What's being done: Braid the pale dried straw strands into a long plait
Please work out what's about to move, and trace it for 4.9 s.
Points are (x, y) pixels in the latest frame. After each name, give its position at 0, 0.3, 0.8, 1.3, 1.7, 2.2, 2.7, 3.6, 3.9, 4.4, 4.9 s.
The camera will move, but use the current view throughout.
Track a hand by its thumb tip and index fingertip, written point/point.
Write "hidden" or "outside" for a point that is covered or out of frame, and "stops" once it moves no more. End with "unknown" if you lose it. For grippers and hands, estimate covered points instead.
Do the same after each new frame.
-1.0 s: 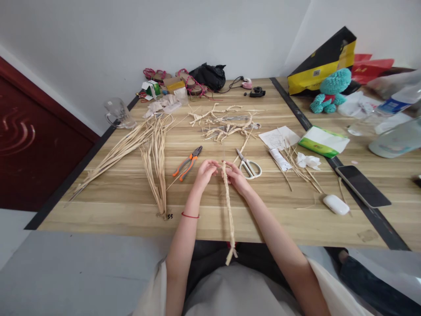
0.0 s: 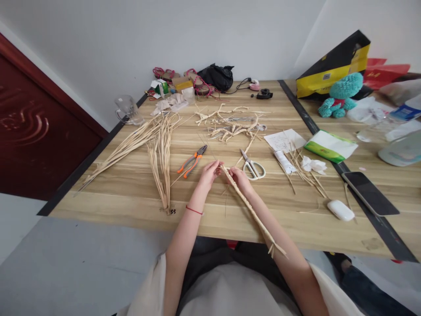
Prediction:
braided straw plait: (251, 209) (235, 216) (229, 214) (235, 216) (243, 212) (245, 209) (245, 208) (245, 207) (246, 207) (248, 206) (249, 205)
left hand: (219, 162)/(223, 165) (223, 165)/(226, 166) (219, 162)/(224, 164) (225, 168)/(228, 165) (223, 167)/(224, 162) (217, 164)/(219, 161) (225, 168)/(221, 164) (218, 166)/(216, 162) (214, 163)/(213, 162) (221, 167)/(223, 167) (224, 169)/(222, 166)

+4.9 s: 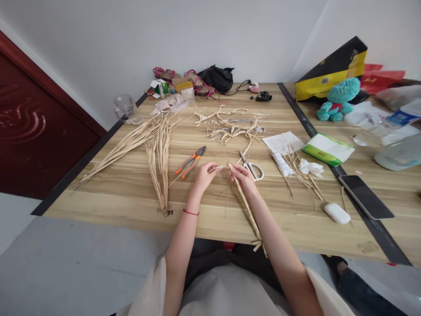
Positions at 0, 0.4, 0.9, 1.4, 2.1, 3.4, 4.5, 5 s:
braided straw plait: (247, 207) (247, 207) (247, 209) (245, 208) (239, 212) (236, 212) (235, 215) (236, 216)
right hand: (233, 171)/(230, 164) (232, 172)/(229, 166) (232, 172)/(230, 166) (229, 173)/(226, 168) (226, 177)/(226, 170) (226, 177)/(224, 163) (222, 180)/(220, 168) (225, 179)/(223, 167)

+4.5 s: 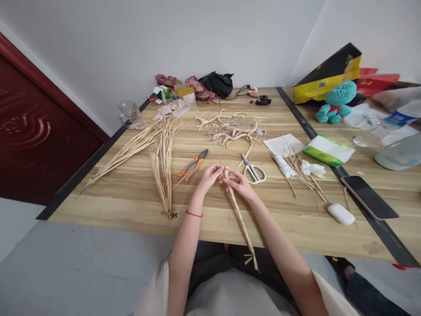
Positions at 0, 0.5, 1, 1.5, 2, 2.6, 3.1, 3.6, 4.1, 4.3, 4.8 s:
left hand: (224, 169)/(225, 171) (227, 170)/(227, 169) (223, 169)/(222, 172) (220, 169)/(217, 172) (219, 168)/(216, 171) (227, 171)/(223, 173) (229, 171)/(226, 173) (230, 174)/(222, 162) (230, 178)/(221, 159) (229, 177)/(220, 158) (227, 174)/(217, 156)
right hand: (226, 182)/(223, 170) (228, 181)/(226, 170) (229, 180)/(227, 166) (228, 181)/(226, 166) (228, 182)/(226, 165) (227, 180)/(229, 171) (231, 174)/(231, 172) (235, 172)/(237, 173) (237, 170)/(240, 173) (236, 171)/(239, 173) (244, 168)/(247, 171)

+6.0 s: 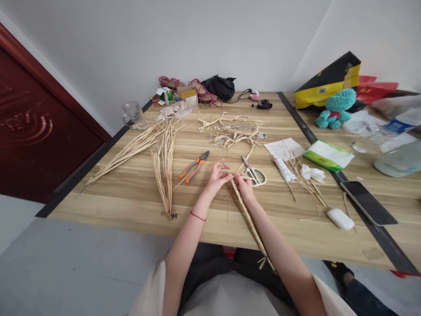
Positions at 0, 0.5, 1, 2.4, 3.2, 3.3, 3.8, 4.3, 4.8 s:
braided straw plait: (250, 221) (243, 231) (232, 227) (233, 229) (236, 226) (235, 225) (231, 227) stops
left hand: (232, 177)/(225, 161) (234, 176)/(236, 178) (231, 175)/(228, 179) stops
right hand: (235, 174)/(237, 182) (236, 174)/(239, 183) (229, 177)/(233, 185) (231, 177)/(235, 186) (232, 176)/(236, 185) (230, 177)/(234, 184) (230, 176)/(230, 178) stops

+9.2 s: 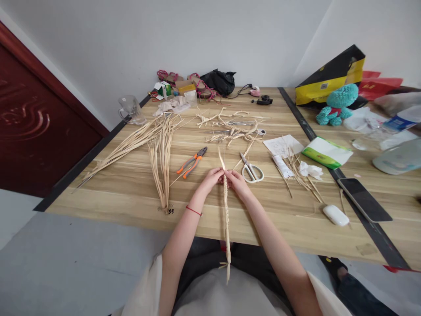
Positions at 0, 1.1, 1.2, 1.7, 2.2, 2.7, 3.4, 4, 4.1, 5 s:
left hand: (227, 172)/(226, 175) (226, 169)/(226, 173) (222, 165)/(226, 173) (226, 168)/(225, 174) (225, 167)/(218, 160) (226, 167)/(226, 165) (226, 172)/(228, 167) stops

